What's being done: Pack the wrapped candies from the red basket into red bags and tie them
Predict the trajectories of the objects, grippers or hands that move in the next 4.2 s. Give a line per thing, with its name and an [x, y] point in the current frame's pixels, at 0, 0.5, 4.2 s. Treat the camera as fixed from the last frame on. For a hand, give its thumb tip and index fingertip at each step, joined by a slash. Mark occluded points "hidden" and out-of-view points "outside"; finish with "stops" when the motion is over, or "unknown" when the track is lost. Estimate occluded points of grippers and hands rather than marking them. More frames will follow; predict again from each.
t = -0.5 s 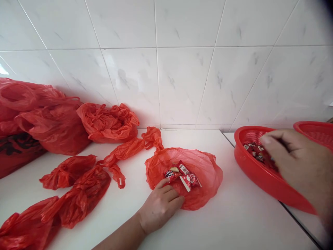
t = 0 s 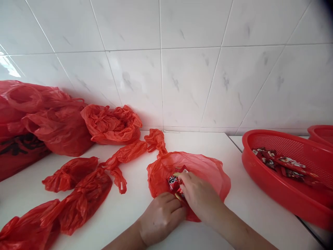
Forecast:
red plastic bag with candies: [189, 179] [183, 180] [182, 173]
handful of wrapped candies: [181, 188] [181, 180] hidden
left hand: [183, 213]/[184, 217] [187, 217]/[186, 194] [156, 165]/[161, 163]
right hand: [185, 185]/[178, 181] [205, 166]/[202, 161] [212, 181]/[198, 160]

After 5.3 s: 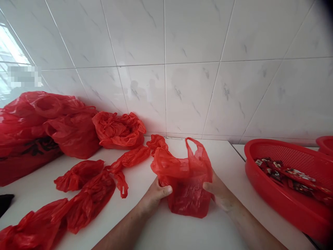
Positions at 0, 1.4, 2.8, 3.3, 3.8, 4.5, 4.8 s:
red plastic bag with candies: [187, 186] [190, 193] [191, 214] [194, 219] [198, 218] [193, 213] [192, 213]
left hand: [174, 188]/[178, 170] [170, 166]/[177, 169] [186, 179]/[185, 186] [199, 200]/[193, 175] [198, 202]/[195, 177] [177, 174]/[181, 177] [179, 175]/[183, 180]
right hand: [204, 184]/[195, 161] [199, 176]/[196, 164] [184, 186]/[178, 176] [192, 177]/[194, 189] [192, 174]/[193, 189] [192, 184]/[187, 177] [199, 175]/[188, 176]

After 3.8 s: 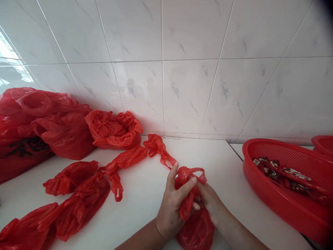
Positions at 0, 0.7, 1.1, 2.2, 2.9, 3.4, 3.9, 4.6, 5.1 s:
red plastic bag with candies: [196, 222] [191, 217] [190, 217] [194, 215] [188, 191] [186, 189] [185, 185] [182, 187] [183, 183]
left hand: [196, 205]/[193, 179] [175, 175]/[179, 178] [176, 177]/[181, 181] [187, 187]/[195, 189] [172, 179]/[177, 166] [160, 166]/[163, 176] [155, 163]/[158, 172] [171, 179]/[177, 171] [175, 187]/[184, 189]
right hand: [190, 176]/[191, 192] [189, 186]/[185, 179] [198, 176]/[185, 177] [189, 185]/[187, 179] [209, 164]/[202, 159] [210, 169]/[213, 165] [214, 166]/[215, 162] [189, 185]/[188, 184] [191, 186]/[185, 181]

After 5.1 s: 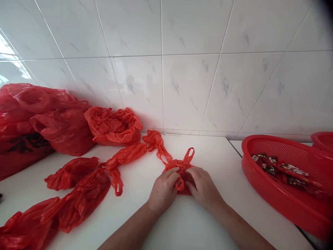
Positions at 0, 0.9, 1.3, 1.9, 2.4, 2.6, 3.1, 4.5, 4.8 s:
red plastic bag with candies: [183, 178] [191, 186] [187, 184] [186, 183] [187, 188] [186, 188] [188, 191] [183, 197] [182, 199]
left hand: [174, 182]/[183, 184] [177, 181]/[186, 180] [168, 167]/[168, 173] [175, 170]/[172, 167] [179, 177]/[186, 178] [187, 187]/[196, 189] [181, 177]/[188, 181] [176, 168]/[177, 175] [178, 169]/[179, 174]
right hand: [190, 181]/[184, 177] [198, 166]/[196, 166] [201, 165]/[201, 168] [199, 168]/[197, 161] [198, 166]/[196, 166] [197, 167]/[195, 165] [193, 172]/[188, 169] [186, 181]/[186, 192] [183, 186]/[176, 179]

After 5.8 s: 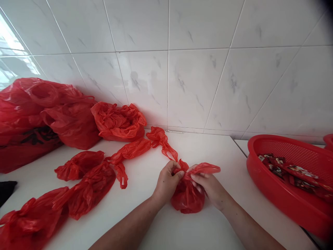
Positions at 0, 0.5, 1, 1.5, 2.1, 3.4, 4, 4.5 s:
red plastic bag with candies: [188, 193] [187, 193] [187, 193] [187, 191] [188, 191] [194, 185] stops
left hand: [184, 172]/[182, 173] [186, 177]/[191, 176] [185, 179]/[191, 177] [181, 181]/[180, 185] [182, 182]/[181, 185] [190, 195]/[189, 196] [186, 172]/[183, 176] [198, 200]/[191, 168]
right hand: [191, 174]/[189, 176] [196, 173]/[190, 173] [189, 180]/[190, 178] [190, 182]/[190, 180] [189, 181]/[188, 178] [200, 170]/[201, 166] [202, 163]/[202, 167] [198, 167]/[198, 172]

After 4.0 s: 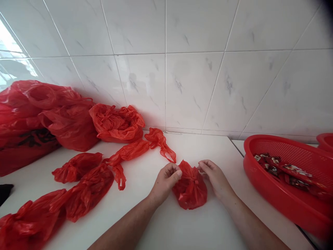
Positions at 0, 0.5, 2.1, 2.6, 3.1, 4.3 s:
red plastic bag with candies: [190, 187] [192, 186] [178, 198] [178, 198] [181, 200] [97, 165]
small knotted red bag: [133, 150] [133, 150] [154, 146] [181, 150] stops
small crumpled red bag: [156, 138] [156, 138] [174, 137] [203, 137] stops
left hand: [183, 172]/[180, 176] [196, 200]/[189, 168] [160, 155]/[151, 144] [167, 160]/[173, 159] [174, 199]/[179, 190] [125, 155]/[126, 147]
right hand: [200, 163]/[199, 167] [196, 168]/[195, 173] [193, 169]/[194, 174] [194, 169]/[193, 173] [193, 170]/[193, 173] [189, 173]/[189, 159]

